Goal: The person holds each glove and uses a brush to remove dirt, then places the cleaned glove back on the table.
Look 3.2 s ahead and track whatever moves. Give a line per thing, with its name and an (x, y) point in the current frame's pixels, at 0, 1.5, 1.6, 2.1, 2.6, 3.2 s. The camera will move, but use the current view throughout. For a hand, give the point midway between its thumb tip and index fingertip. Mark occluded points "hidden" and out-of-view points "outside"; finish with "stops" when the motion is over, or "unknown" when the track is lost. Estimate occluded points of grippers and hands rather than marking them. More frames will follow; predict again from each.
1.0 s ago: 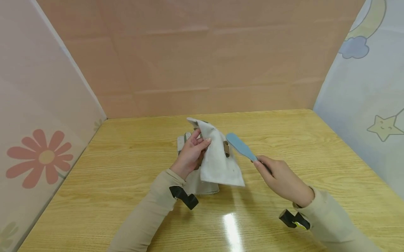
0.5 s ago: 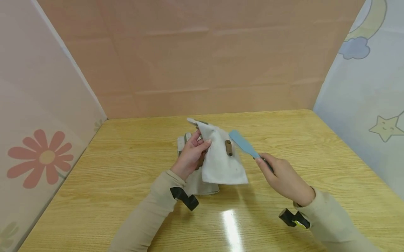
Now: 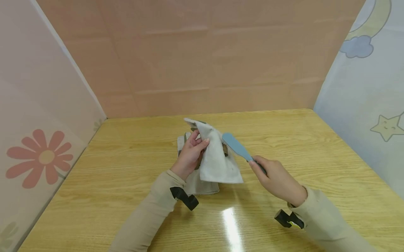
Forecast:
brown clump of dirt: (225, 150) (227, 147) (227, 147) (227, 149) (243, 163) (266, 147)

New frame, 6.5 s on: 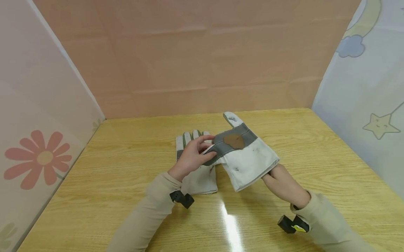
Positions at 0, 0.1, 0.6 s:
right hand: (258, 161) (257, 165) (271, 160)

